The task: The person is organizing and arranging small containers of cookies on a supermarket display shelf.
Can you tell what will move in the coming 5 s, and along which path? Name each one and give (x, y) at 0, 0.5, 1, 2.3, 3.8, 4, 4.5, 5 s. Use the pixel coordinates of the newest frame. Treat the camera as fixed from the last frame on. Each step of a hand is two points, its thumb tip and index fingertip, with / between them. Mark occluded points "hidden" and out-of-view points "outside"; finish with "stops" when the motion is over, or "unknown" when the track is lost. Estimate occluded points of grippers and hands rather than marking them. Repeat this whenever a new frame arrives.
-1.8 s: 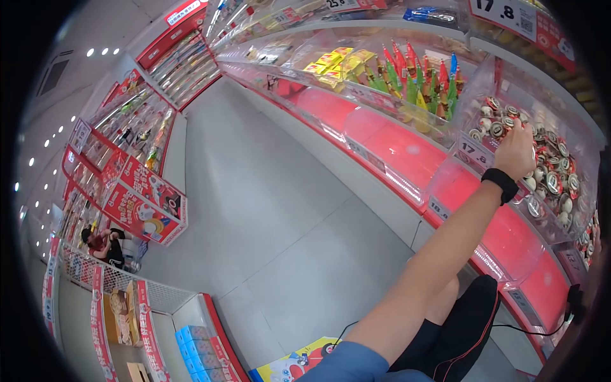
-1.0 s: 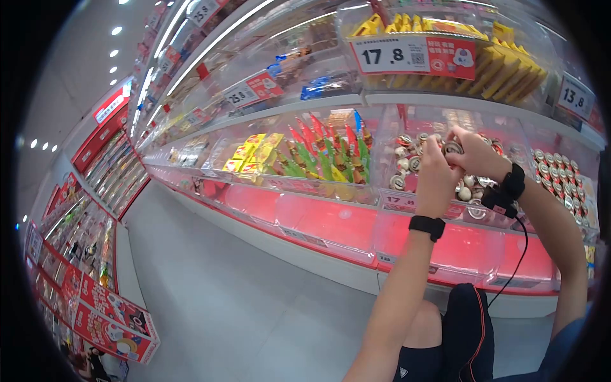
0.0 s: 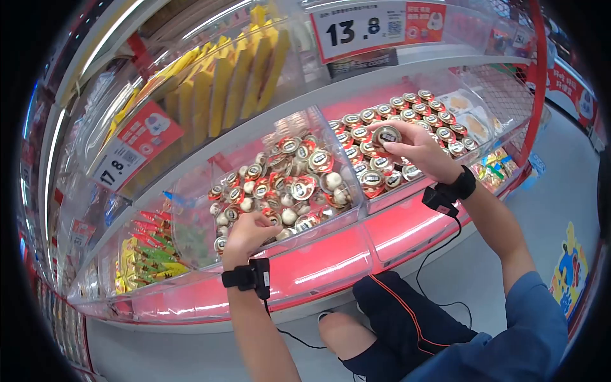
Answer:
red cookie cup with gold lid: (387, 138) (389, 131) (381, 142) (373, 166) (367, 147) (368, 147) hidden hidden
right hand: (388, 146)/(372, 131) (389, 137)/(380, 123) (383, 145)/(375, 132) (376, 170)/(364, 160) (367, 155)/(378, 153) (370, 158)/(380, 157) (366, 160)/(377, 159) (312, 225)/(298, 210)

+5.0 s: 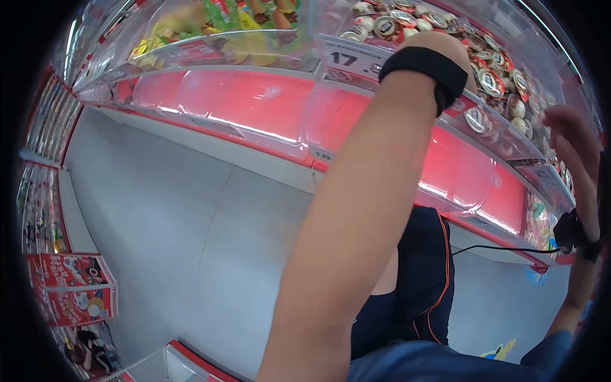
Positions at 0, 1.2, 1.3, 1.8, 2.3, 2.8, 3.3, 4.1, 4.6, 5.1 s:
red cookie cup with gold lid: hidden hidden hidden hidden hidden (599, 173) hidden (556, 105) (550, 102) hidden
red cookie cup with gold lid: hidden hidden hidden hidden hidden (435, 65) (442, 47) (438, 51) (439, 52) (486, 41)

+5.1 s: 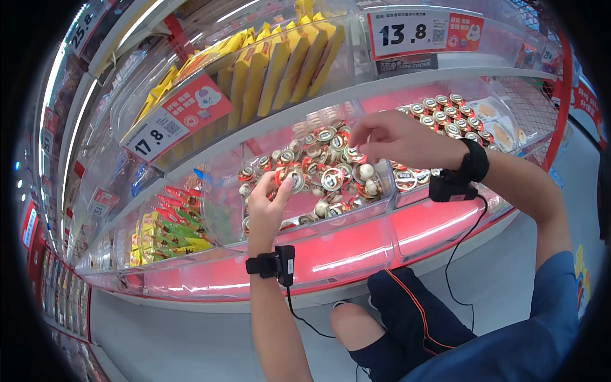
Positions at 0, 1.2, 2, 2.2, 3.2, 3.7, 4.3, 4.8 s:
red cookie cup with gold lid: (290, 180) (388, 105) (378, 124) (378, 124) hidden hidden hidden hidden
red cookie cup with gold lid: hidden hidden hidden hidden (283, 167) (407, 104) (369, 109) (370, 111)
left hand: (286, 179)/(286, 182) (261, 186)/(274, 179) (261, 182)/(277, 179) (264, 185)/(277, 180) (285, 188)/(257, 159) (300, 211)/(296, 206) (320, 218)/(302, 221) (319, 218)/(304, 221)
right hand: (364, 148)/(356, 142) (388, 105)/(389, 107) (376, 123)/(373, 121) (378, 121)/(375, 119) (284, 176)/(294, 171) (402, 104)/(403, 112) (359, 109)/(365, 111) (363, 109)/(367, 112)

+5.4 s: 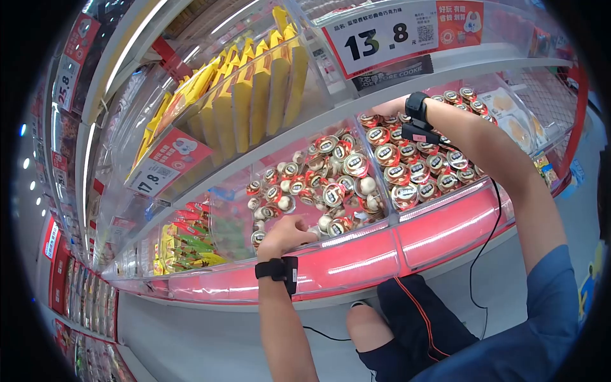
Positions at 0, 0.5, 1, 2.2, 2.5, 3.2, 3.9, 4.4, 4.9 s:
red cookie cup with gold lid: hidden hidden hidden (323, 236) (397, 163) (425, 177) (425, 187) hidden hidden
red cookie cup with gold lid: hidden hidden hidden (251, 287) (288, 209) (300, 209) stops
left hand: (315, 238)/(303, 234) (314, 238)/(304, 234) (313, 240)/(305, 232) (280, 261)/(254, 249) (300, 205)/(294, 211) (312, 206)/(304, 214) stops
right hand: (366, 111)/(369, 115) (368, 115)/(372, 117) (372, 114)/(376, 112) (325, 260)/(301, 219) (395, 177)/(381, 161) (426, 180)/(428, 171) (430, 179)/(425, 170) (415, 223)/(402, 205) (417, 218)/(404, 204)

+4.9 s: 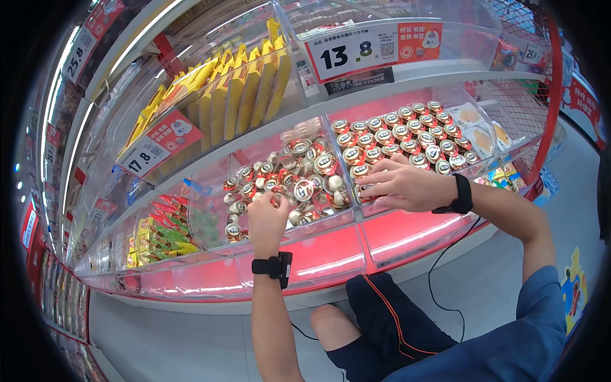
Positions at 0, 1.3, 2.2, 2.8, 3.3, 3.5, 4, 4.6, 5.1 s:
red cookie cup with gold lid: (275, 202) (278, 203) (339, 197) (352, 188) (388, 145) (381, 142) (381, 159) stops
left hand: (283, 199)/(277, 205) (291, 199)/(281, 208) (346, 209)/(323, 169) (350, 182)/(313, 146) (304, 208)/(290, 209) (308, 222)/(285, 210) (311, 221)/(288, 212) (309, 221)/(294, 211) (295, 220)/(284, 217)
right hand: (378, 206)/(367, 195) (367, 161)/(367, 164) (346, 207)/(336, 188) (360, 198)/(332, 178) (376, 156)/(389, 149) (370, 155)/(394, 156) (383, 157)/(389, 154) (386, 155)/(380, 154) (403, 157)/(400, 152)

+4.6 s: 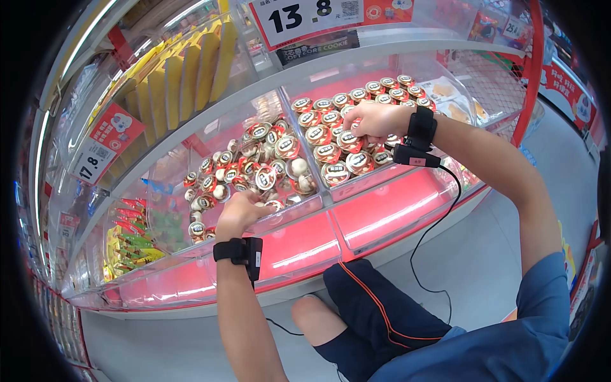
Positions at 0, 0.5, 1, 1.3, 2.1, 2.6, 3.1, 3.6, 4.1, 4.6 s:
red cookie cup with gold lid: hidden hidden (238, 200) (274, 190) (347, 113) (337, 122) stops
red cookie cup with gold lid: hidden hidden hidden hidden (267, 177) (259, 182) (258, 183) (261, 180) (341, 98) (332, 102)
left hand: (274, 211)/(258, 202) (260, 212)/(248, 209) (240, 201)/(228, 192) (276, 213)/(247, 163) (274, 186)/(260, 192) (282, 208)/(262, 207) (276, 210)/(260, 210) (276, 188)/(257, 160) (261, 188)/(247, 160) (267, 199)/(256, 178)
right hand: (354, 132)/(348, 132) (374, 132)/(370, 127) (404, 146)/(393, 137) (365, 154)/(339, 158) (356, 104)/(352, 106) (344, 114)/(342, 116) (347, 113)/(346, 114) (344, 138)/(335, 136) (345, 103)/(344, 101) (329, 101)/(338, 105)

